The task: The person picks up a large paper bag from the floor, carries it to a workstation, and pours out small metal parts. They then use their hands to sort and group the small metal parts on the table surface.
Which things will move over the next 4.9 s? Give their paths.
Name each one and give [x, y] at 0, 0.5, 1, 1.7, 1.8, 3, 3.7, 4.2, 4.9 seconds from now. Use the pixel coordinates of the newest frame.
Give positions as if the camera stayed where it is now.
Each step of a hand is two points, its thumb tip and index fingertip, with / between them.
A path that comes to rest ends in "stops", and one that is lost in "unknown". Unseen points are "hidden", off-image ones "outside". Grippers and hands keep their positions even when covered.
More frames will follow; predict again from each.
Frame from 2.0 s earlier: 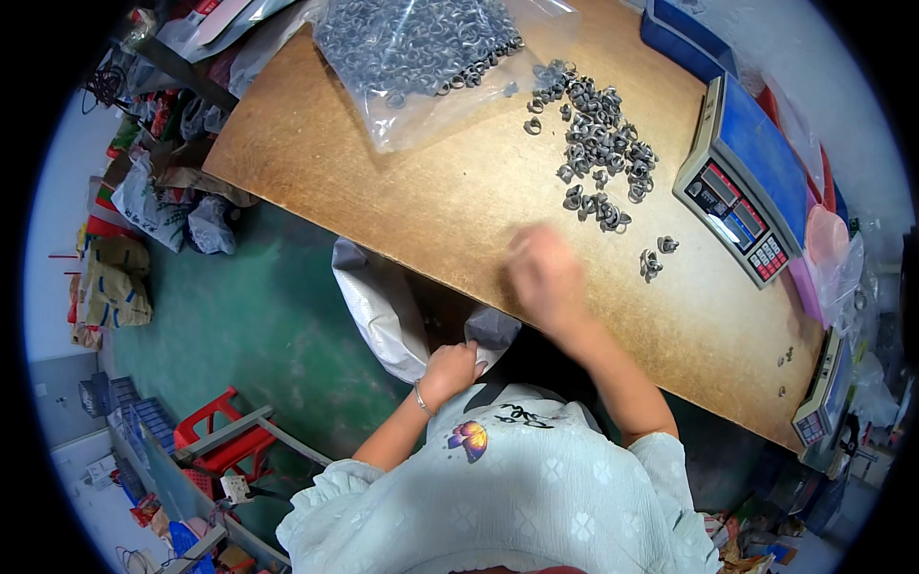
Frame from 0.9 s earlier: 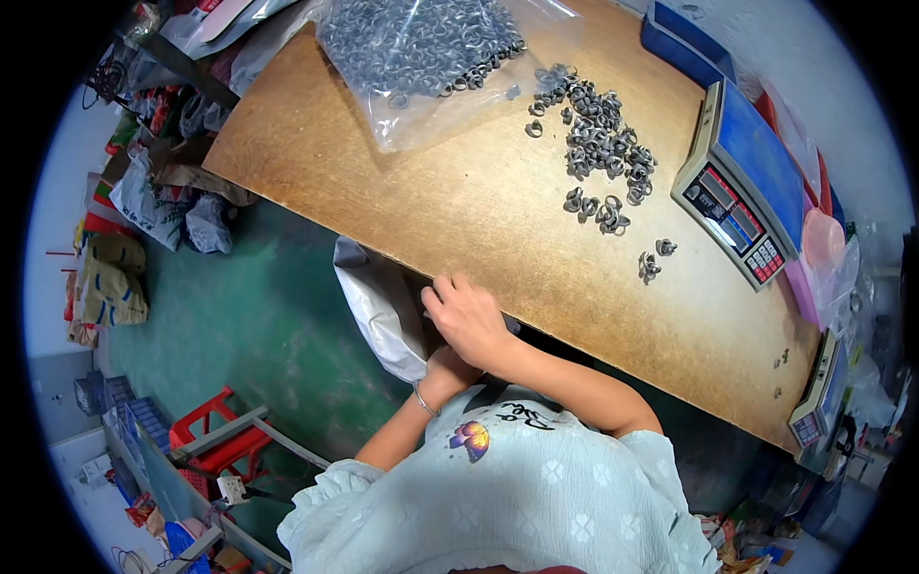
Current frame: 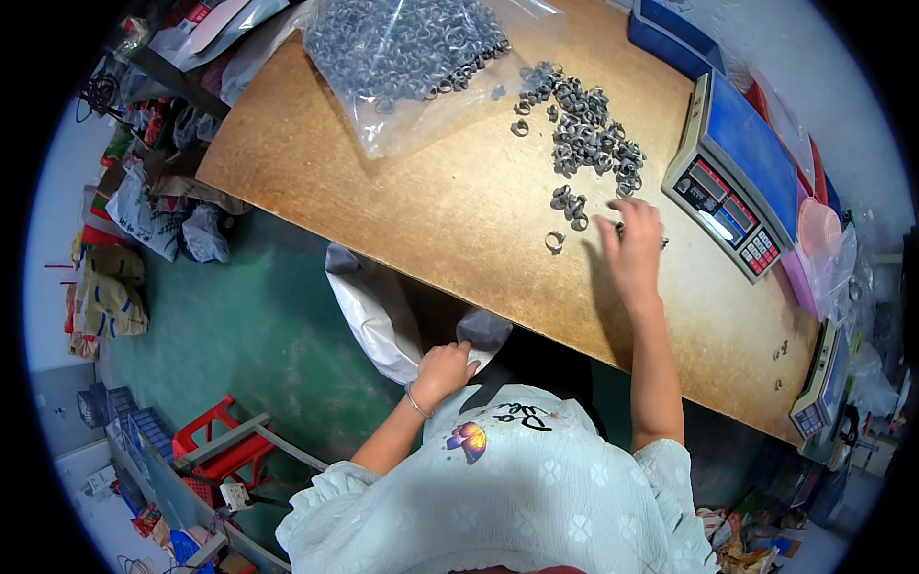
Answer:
small cluster of metal rings: [656, 240] [656, 240] [656, 240] [656, 240] [656, 240] [656, 240] [666, 234] [512, 290] hidden
small cluster of metal rings: [619, 228] [624, 231] [624, 231] [615, 230] [618, 232] [687, 242] hidden hidden hidden
right hand: [603, 220]/[613, 210] [546, 257]/[551, 237] [568, 257]/[574, 234] [618, 237]/[626, 229] [622, 233]/[629, 229] [679, 238]/[680, 219] [669, 233]/[662, 232] [522, 291]/[516, 285] [647, 268]/[653, 264]

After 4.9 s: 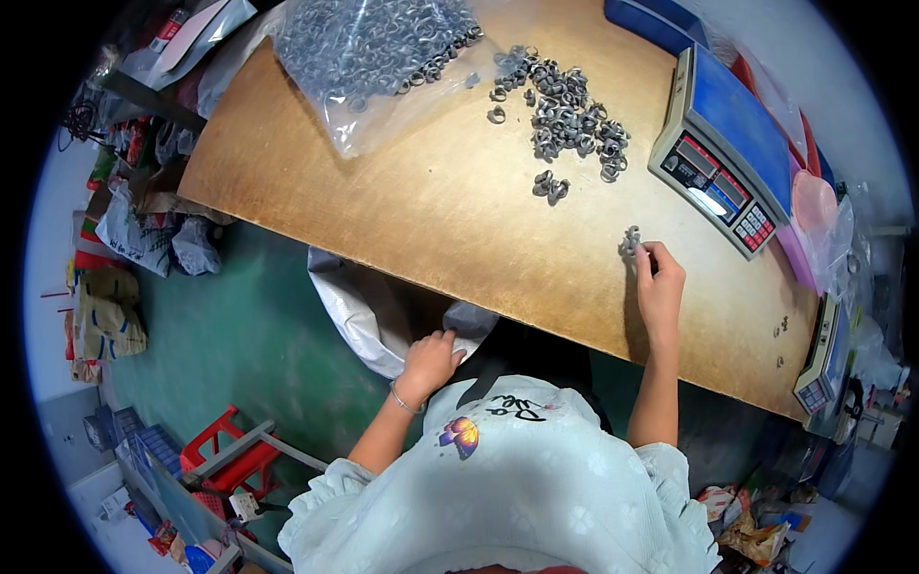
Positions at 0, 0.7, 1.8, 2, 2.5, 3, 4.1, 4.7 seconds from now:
large white paper bag: [395, 316] [377, 309] stops
tangled cluster of metal rings: [630, 244] [626, 264] [595, 259] [591, 258] [573, 263] stops
tangled cluster of metal rings: [550, 187] [550, 187] [550, 187] [550, 187] [551, 185] [562, 202] hidden hidden
left hand: [462, 354]/[449, 339] [499, 352]/[505, 325] [585, 252]/[588, 250] [581, 249]/[583, 247] [555, 229]/[552, 203] [551, 193]/[559, 201] [418, 311]/[423, 303] [442, 318]/[446, 299]
right hand: [638, 249]/[644, 245] [639, 248]/[641, 242] [605, 261]/[600, 245] [604, 262]/[600, 244] [567, 201]/[567, 183] [582, 213]/[576, 206] [579, 243]/[583, 230] [535, 226]/[528, 236]

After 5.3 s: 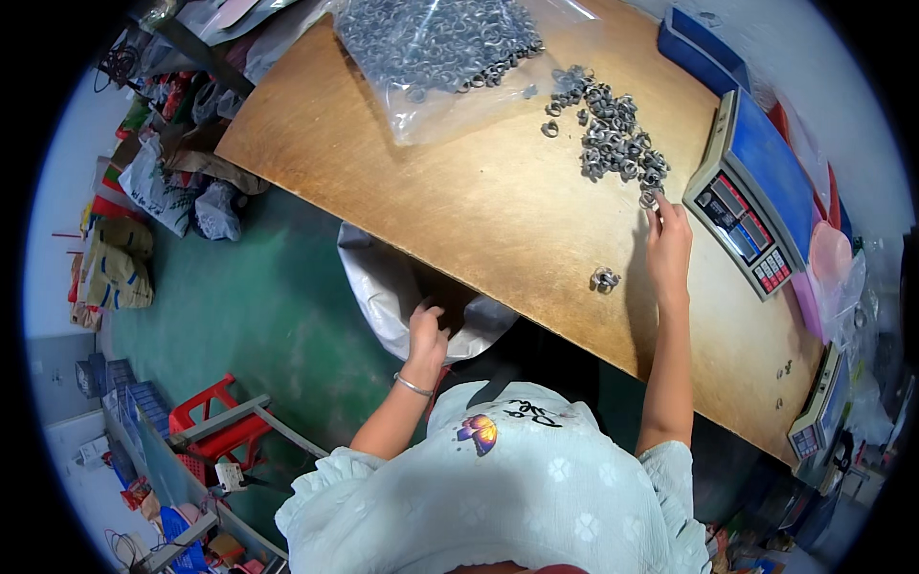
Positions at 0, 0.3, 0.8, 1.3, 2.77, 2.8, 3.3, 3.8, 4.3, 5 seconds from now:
large white paper bag: [414, 298] [414, 298] [412, 299] [404, 296] [404, 296] [404, 296] [404, 296] [416, 313] [410, 319] [404, 314]
left hand: [443, 307]/[438, 295] [461, 342]/[456, 323] [466, 360]/[462, 350] [498, 314]/[526, 324] [509, 283]/[512, 270] [501, 283]/[504, 271] [430, 322]/[430, 306] [436, 391]/[437, 383] [462, 380]/[438, 373] [553, 214]/[553, 180]
right hand: [652, 216]/[652, 196] [624, 217]/[632, 197] [637, 212]/[641, 208] [546, 308]/[524, 292] [530, 300]/[529, 272] [525, 304]/[524, 274] [625, 191]/[635, 167] [586, 237]/[584, 220] [628, 205]/[635, 195] [626, 171]/[625, 169]

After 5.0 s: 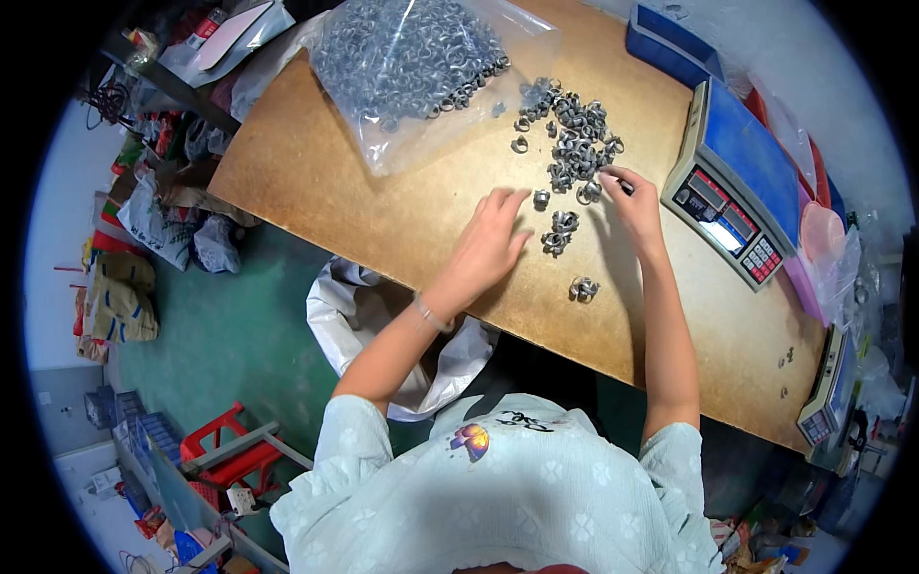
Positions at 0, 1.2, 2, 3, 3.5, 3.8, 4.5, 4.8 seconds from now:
tangled cluster of metal rings: [583, 290] [583, 290] [583, 290] [583, 288] [588, 285] [579, 295] [616, 282] [616, 282]
tangled cluster of metal rings: [566, 222] [566, 222] [622, 237] [629, 238] [629, 238] [629, 238] [629, 238] hidden
left hand: [530, 228]/[526, 194] [469, 310]/[473, 303] [498, 346]/[504, 340] [423, 343]/[422, 342] [531, 320]/[531, 290] [567, 307]/[573, 292] [561, 245]/[567, 230] [545, 236]/[544, 209]
right hand: [601, 177]/[601, 175] [595, 255]/[589, 244] [634, 244]/[631, 226] [590, 295]/[597, 277] [600, 289]/[596, 284] [589, 295]/[588, 288] [634, 219]/[636, 199] [599, 203]/[600, 184]

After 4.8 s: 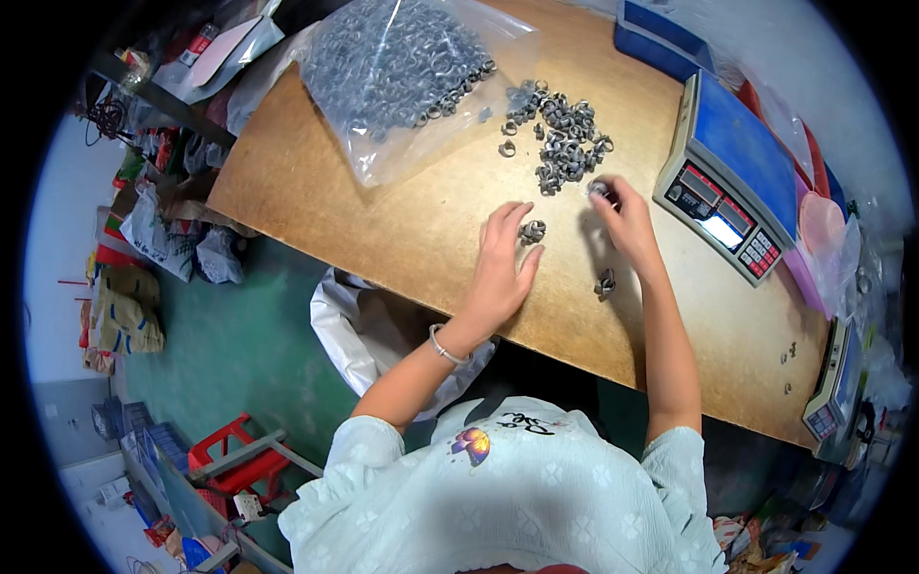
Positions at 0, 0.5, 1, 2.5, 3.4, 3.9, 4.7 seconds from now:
left hand: [534, 239]/[531, 212] [467, 357]/[476, 350] [492, 342]/[497, 327] [475, 255]/[497, 240] [491, 227]/[496, 186] [513, 203]/[512, 194] [473, 298]/[487, 291]
right hand: [589, 203]/[590, 184] [558, 185]/[568, 152] [583, 252]/[576, 236] [504, 276]/[500, 249] [557, 183]/[560, 152] [600, 279]/[592, 262] [514, 281]/[513, 263]

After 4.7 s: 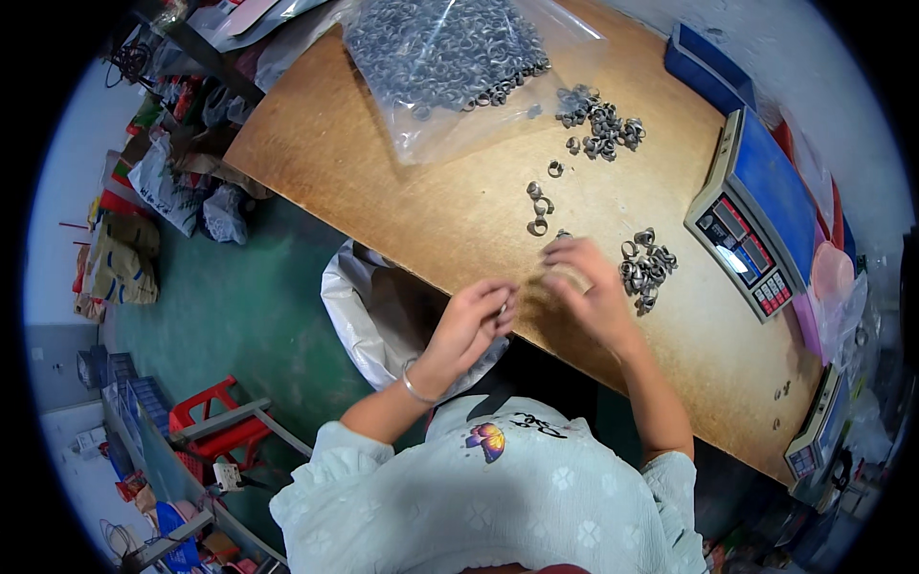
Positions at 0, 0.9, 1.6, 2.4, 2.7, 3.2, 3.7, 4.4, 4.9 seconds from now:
left hand: [499, 294]/[514, 289] [491, 287]/[511, 275] [513, 254]/[527, 256] [442, 325]/[434, 308] [473, 295]/[496, 289] [437, 330]/[442, 322] [440, 300]/[430, 275] [515, 214]/[546, 224] [435, 331]/[434, 320]
right hand: [547, 285]/[548, 266] [535, 245]/[539, 232] [561, 267]/[565, 256] [561, 171]/[567, 161] [512, 254]/[512, 246] [581, 163]/[584, 149] [612, 213]/[608, 195] [554, 239]/[547, 226] [597, 174]/[602, 159]

